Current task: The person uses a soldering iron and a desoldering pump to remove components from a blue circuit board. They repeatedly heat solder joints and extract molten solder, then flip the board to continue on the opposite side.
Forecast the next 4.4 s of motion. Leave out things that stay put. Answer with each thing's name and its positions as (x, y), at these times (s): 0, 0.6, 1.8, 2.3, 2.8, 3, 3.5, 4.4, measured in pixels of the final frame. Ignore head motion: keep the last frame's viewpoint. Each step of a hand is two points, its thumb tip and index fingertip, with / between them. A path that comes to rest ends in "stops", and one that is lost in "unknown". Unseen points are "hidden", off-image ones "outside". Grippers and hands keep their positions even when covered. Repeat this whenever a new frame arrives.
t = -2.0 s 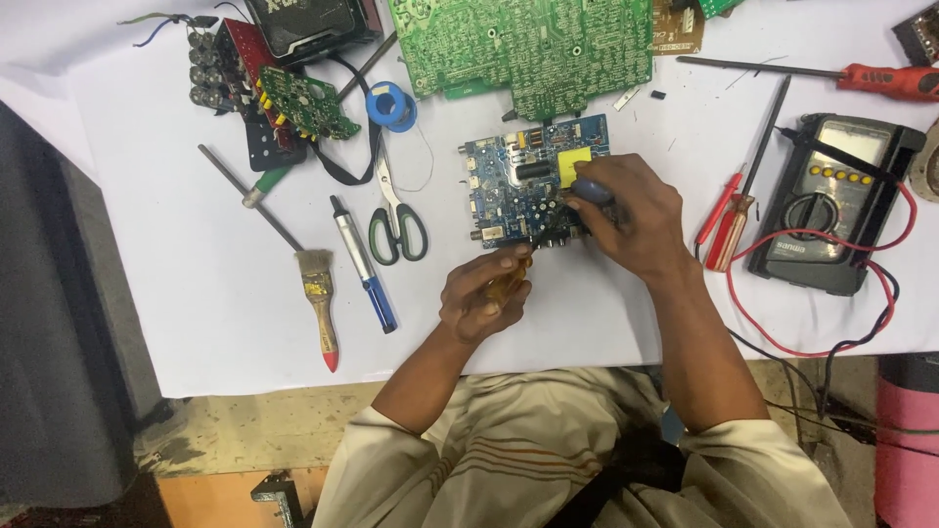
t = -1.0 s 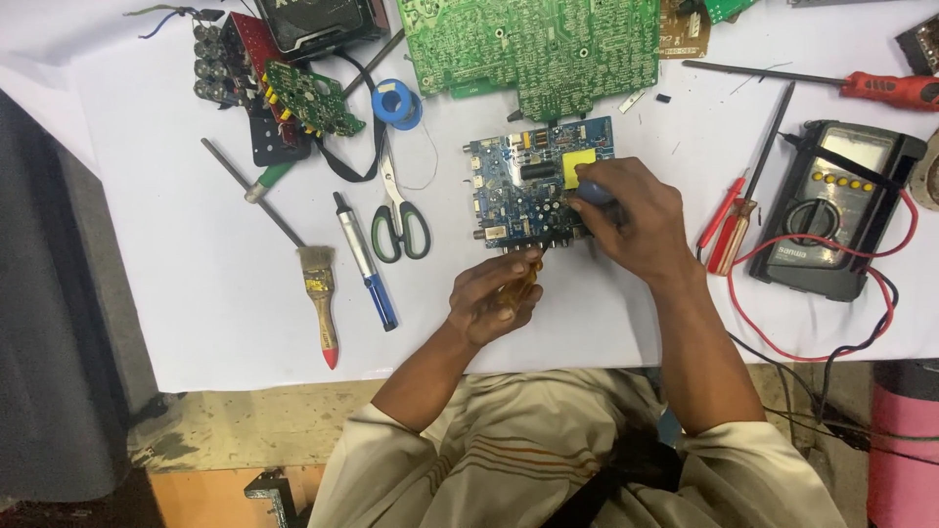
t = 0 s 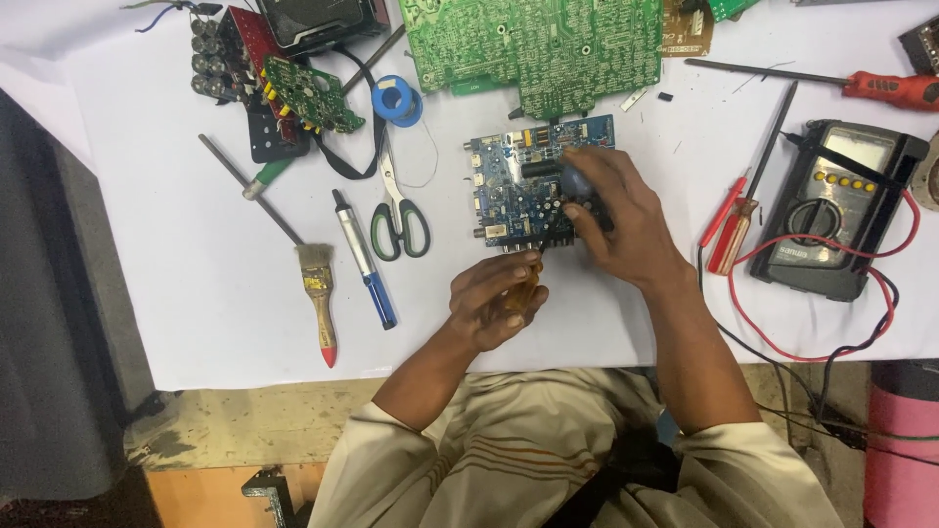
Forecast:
amber-handled screwdriver: (524, 282) (524, 278) (513, 260) (518, 273) (516, 269) (520, 272) (527, 269) (534, 275)
left hand: (549, 287)/(530, 284) (543, 287)/(531, 294) (519, 276)/(488, 292) (530, 286)/(512, 284) (519, 287)/(498, 311) (529, 282)/(510, 307) (540, 272)/(526, 293) (551, 284)/(529, 281)

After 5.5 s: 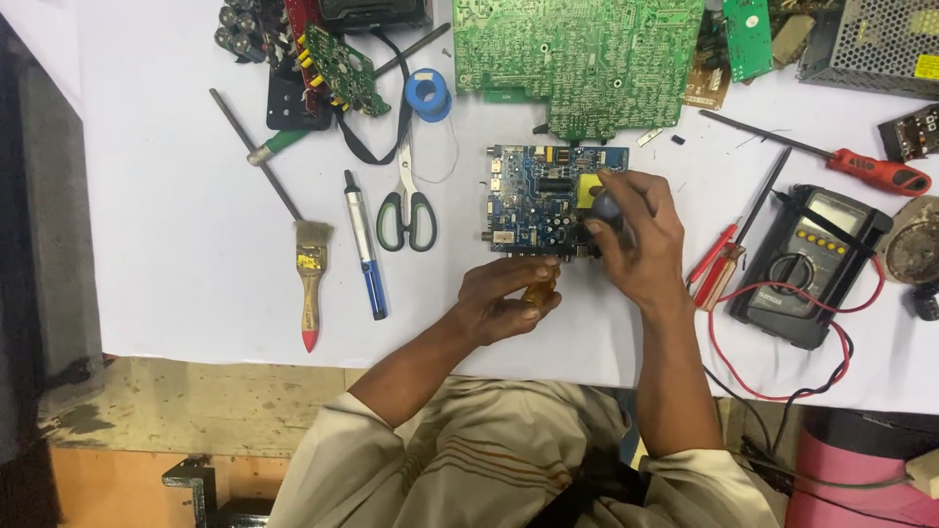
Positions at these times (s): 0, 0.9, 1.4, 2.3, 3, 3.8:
blue circuit board: (558, 199) (558, 199) (554, 202) (578, 247) (562, 219) (564, 201)
amber-handled screwdriver: (543, 285) (427, 288) (449, 277) (440, 284) (455, 184) (423, 162)
blue-handled screwdriver: (606, 210) (676, 213) (604, 215) (651, 224) (681, 227) (679, 192)
left hand: (545, 291)/(529, 286) (439, 281)/(413, 273) (503, 251)/(505, 235) (522, 302)/(513, 239) (532, 174)/(512, 169) (449, 160)/(468, 135)
right hand: (594, 213)/(603, 169) (639, 209)/(657, 187) (590, 225)/(590, 179) (616, 253)/(617, 235) (685, 189)/(642, 186) (649, 184)/(671, 154)

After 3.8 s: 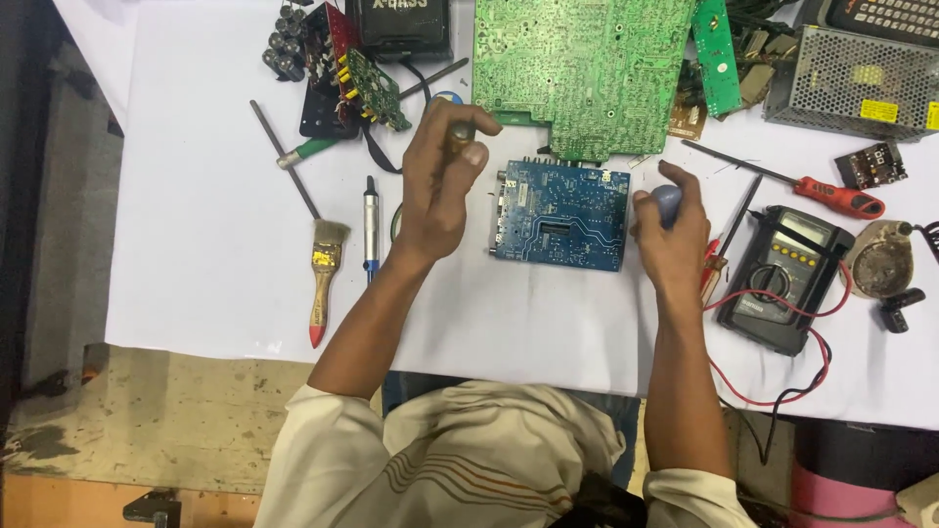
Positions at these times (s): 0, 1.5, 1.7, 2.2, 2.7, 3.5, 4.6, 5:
amber-handled screwdriver: (456, 144) (503, 212) (484, 196) (493, 184) (517, 170) (530, 188) (526, 211) (520, 217)
blue-handled screwdriver: (665, 204) (623, 187) (609, 192) (607, 191) (599, 183) stops
left hand: (479, 140)/(494, 126) (514, 221)/(515, 199) (490, 204)/(499, 175) (510, 184)/(497, 140) (530, 173)/(523, 136) (546, 188)/(524, 152) (549, 204)/(531, 184) (542, 208)/(528, 189)
right hand: (639, 194)/(657, 173) (601, 193)/(639, 163) (593, 196)/(622, 164) (597, 197)/(625, 162) (599, 193)/(613, 154) (592, 195)/(607, 160) stops

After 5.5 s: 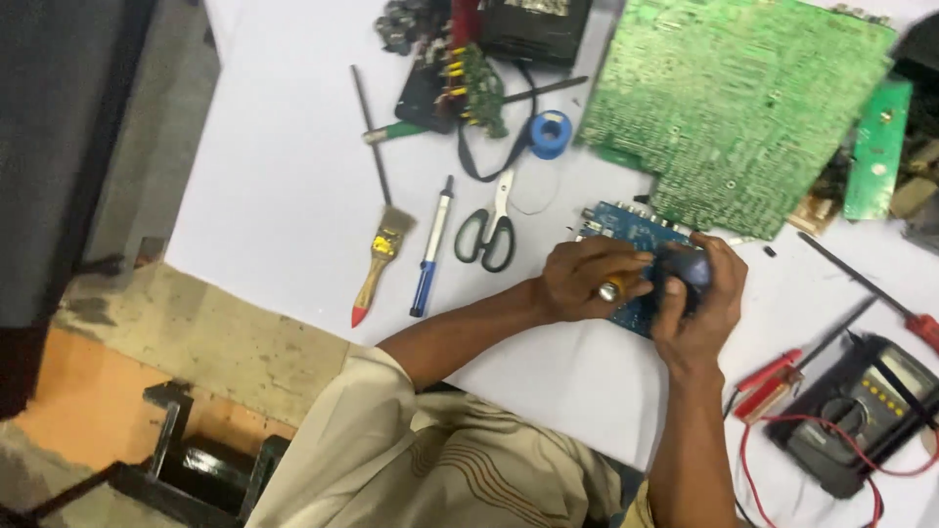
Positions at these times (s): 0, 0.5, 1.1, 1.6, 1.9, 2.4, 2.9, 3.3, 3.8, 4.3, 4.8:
amber-handled screwdriver: (627, 283) (619, 284) (619, 288) (611, 290) (605, 285) (601, 288) (610, 291) (611, 290) (609, 290) stops
blue-handled screwdriver: (684, 268) (663, 253) (676, 256) (678, 253) (696, 249) (682, 253) (668, 250) (665, 251) (668, 251) (668, 260) (676, 254)
left hand: (645, 282)/(645, 257) (638, 283)/(632, 260) (641, 288)/(630, 262) (634, 287)/(635, 268) (629, 283)/(632, 258) (628, 284)/(630, 263) (624, 298)/(634, 262) (631, 293)/(635, 265) (629, 290)/(635, 261) (624, 298)/(633, 264) (634, 276)/(630, 255)
right hand: (669, 280)/(708, 242) (665, 262)/(683, 239) (672, 255)/(692, 240) (664, 252)/(698, 235) (680, 245)/(710, 221) (672, 250)/(695, 233) (662, 256)/(695, 219) (650, 252)/(677, 230) (658, 251)/(688, 230) (656, 254)/(684, 227) (664, 257)/(692, 226)

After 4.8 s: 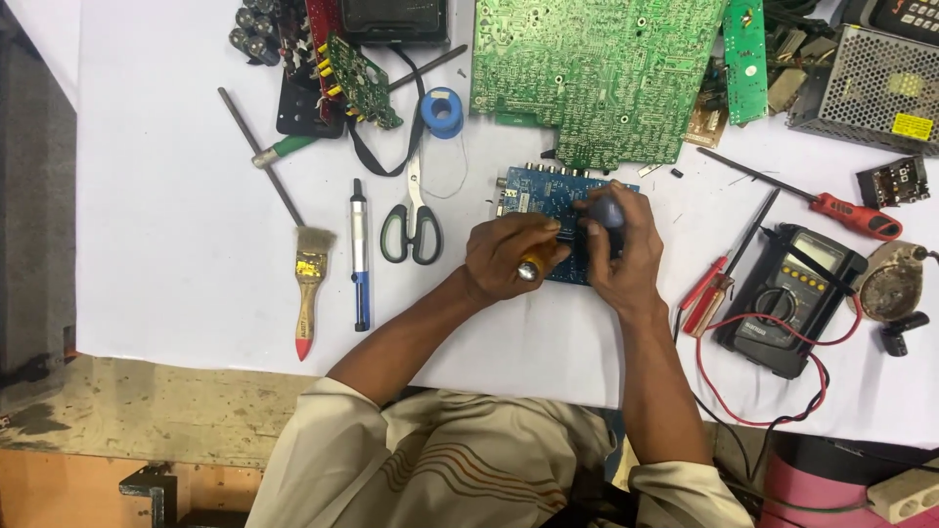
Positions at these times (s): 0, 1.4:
left hand: (565, 244)/(554, 225) (553, 230)/(544, 208)

